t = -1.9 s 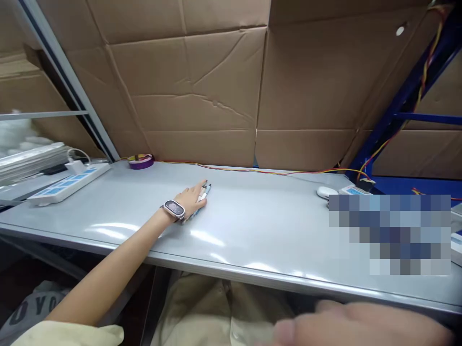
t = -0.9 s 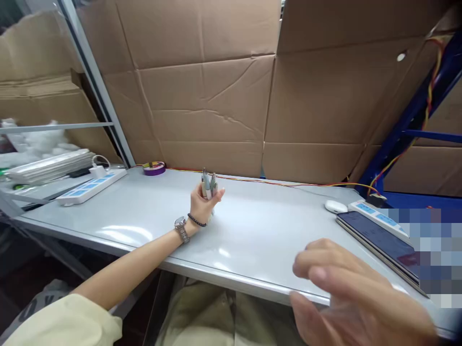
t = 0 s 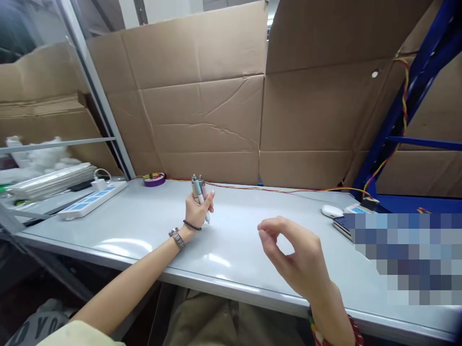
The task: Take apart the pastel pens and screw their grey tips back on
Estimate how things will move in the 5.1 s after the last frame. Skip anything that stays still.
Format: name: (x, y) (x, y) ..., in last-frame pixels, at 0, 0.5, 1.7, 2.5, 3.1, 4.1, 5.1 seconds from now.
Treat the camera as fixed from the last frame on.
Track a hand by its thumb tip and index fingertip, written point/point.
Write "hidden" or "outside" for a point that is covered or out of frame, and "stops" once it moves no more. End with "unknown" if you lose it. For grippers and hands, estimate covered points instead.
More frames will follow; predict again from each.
pastel blue pen: (199, 196) (199, 196) (203, 196) (210, 199) (204, 203) (217, 199) (236, 223)
left hand: (216, 194)/(209, 202) (216, 194)/(210, 200) (216, 194)/(210, 199) (221, 198)/(217, 206) (218, 195)/(212, 197) (228, 202)/(221, 207) (235, 227)/(231, 223)
right hand: (265, 236)/(261, 242) (266, 234)/(261, 239) (263, 233)/(260, 237) (260, 234)/(257, 238) (259, 232)/(256, 237) (254, 233)/(250, 238) (252, 225)/(255, 231)

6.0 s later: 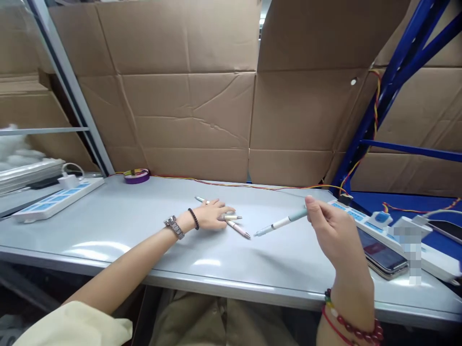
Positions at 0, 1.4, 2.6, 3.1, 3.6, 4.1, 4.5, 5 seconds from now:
pastel blue pen: (282, 223) (285, 230) (280, 237) (286, 254) (216, 258) (221, 240) (221, 256) (220, 251)
pastel pink pen: (237, 228) (233, 226) hidden hidden (218, 211) stops
pastel green pen: hidden hidden (226, 220) (227, 208) stops
left hand: (227, 226)/(236, 212) (229, 224)/(237, 213) (222, 214)/(223, 207) (235, 214)/(235, 209) (216, 264)/(202, 265) (222, 247)/(218, 246) (219, 254)/(220, 252) (220, 253)/(215, 252)
right hand: (306, 199)/(312, 223) (297, 200)/(307, 224) (294, 204)/(303, 227) (288, 207)/(310, 227) (240, 245)/(252, 269) (242, 243)/(247, 262) (238, 247)/(242, 261) (239, 248)/(235, 249)

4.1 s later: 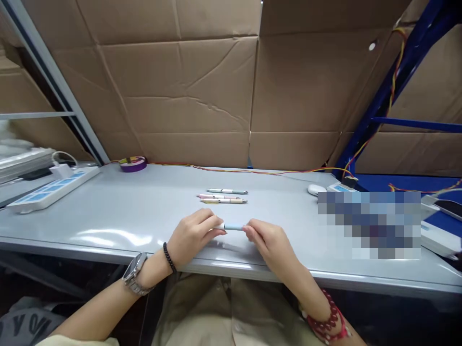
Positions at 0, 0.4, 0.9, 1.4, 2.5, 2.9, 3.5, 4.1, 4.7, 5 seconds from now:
pastel blue pen: (224, 227) (224, 241) (222, 237) (220, 240) (218, 237) (219, 228) (217, 214) stops
pastel yellow pen: (224, 201) (224, 201) (224, 201) (224, 201) (224, 201) (224, 201) (231, 203) (236, 198) (221, 244) (221, 246)
grey pen tip: hidden hidden hidden hidden (242, 237) (272, 219) (273, 222) stops
left hand: (224, 233)/(221, 232) (222, 240)/(223, 237) (223, 238)/(218, 238) (225, 248)/(228, 231) (215, 240)/(237, 236) (217, 234)/(236, 229) (230, 203)/(231, 199) (236, 202)/(234, 204) (220, 245)/(216, 245) (223, 247)/(223, 245)
right hand: (245, 228)/(251, 246) (241, 233)/(245, 245) (242, 233)/(237, 234) (241, 236)/(231, 230) (243, 241)/(241, 241) (276, 220)/(268, 218) (278, 226)/(271, 220) (276, 219)/(271, 221) (237, 243)/(237, 254) (233, 245)/(242, 260)

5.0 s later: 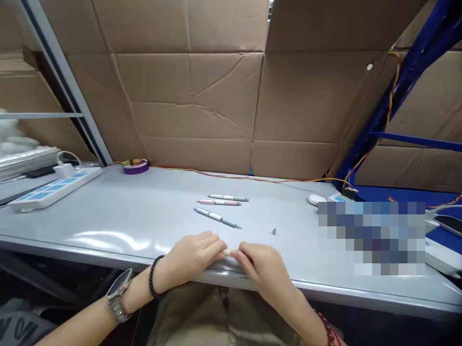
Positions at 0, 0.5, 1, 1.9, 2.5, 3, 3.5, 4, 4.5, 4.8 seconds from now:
pastel yellow pen: (221, 252) (222, 250) (222, 248) (216, 240) (212, 226) stops
pastel pink pen: (219, 203) (219, 203) (219, 203) (219, 203) (229, 203) (253, 241) (227, 250) (219, 248) stops
grey pen tip: hidden hidden (239, 248) (268, 238) (278, 240) stops
grey pen tip: hidden hidden hidden hidden hidden (270, 244) (246, 250) (247, 253) (245, 247) (246, 248)
left hand: (224, 253)/(223, 251) (218, 251)/(233, 248) (217, 249)/(231, 246) (213, 241)/(228, 238) (232, 208)/(234, 205) (248, 236)/(251, 236) (230, 252)/(229, 255) (233, 253)/(234, 252) stops
right hand: (233, 251)/(242, 267) (239, 248)/(244, 265) (241, 252)/(236, 248) (267, 234)/(271, 254) (282, 225)/(288, 249) (279, 248)/(284, 269) (246, 250)/(243, 256) (241, 256)/(245, 258) (248, 249)/(245, 251) (242, 255)/(242, 245)

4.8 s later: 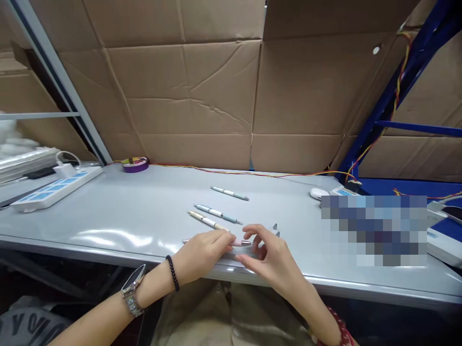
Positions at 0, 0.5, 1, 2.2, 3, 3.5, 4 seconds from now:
pastel pink pen: (218, 242) (216, 243) (215, 241) (210, 225) stops
pastel green pen: (230, 193) (230, 193) (230, 193) (246, 187) (227, 246) (229, 246) (229, 251)
grey pen tip: (246, 243) (246, 244) (267, 231) (287, 233) stops
grey pen tip: hidden hidden hidden (263, 186) (251, 246) (250, 247) (246, 252)
left hand: (230, 246)/(233, 246) (226, 246)/(237, 244) (222, 244)/(241, 244) (237, 193)/(238, 195) (222, 248)/(219, 253) (225, 249)/(223, 251) (225, 252)/(225, 251)
right hand: (242, 250)/(241, 240) (248, 246)/(245, 246) (271, 233)/(268, 232) (292, 227)/(286, 231) (251, 246)/(252, 253) (248, 246)/(247, 253) (247, 254)/(244, 255)

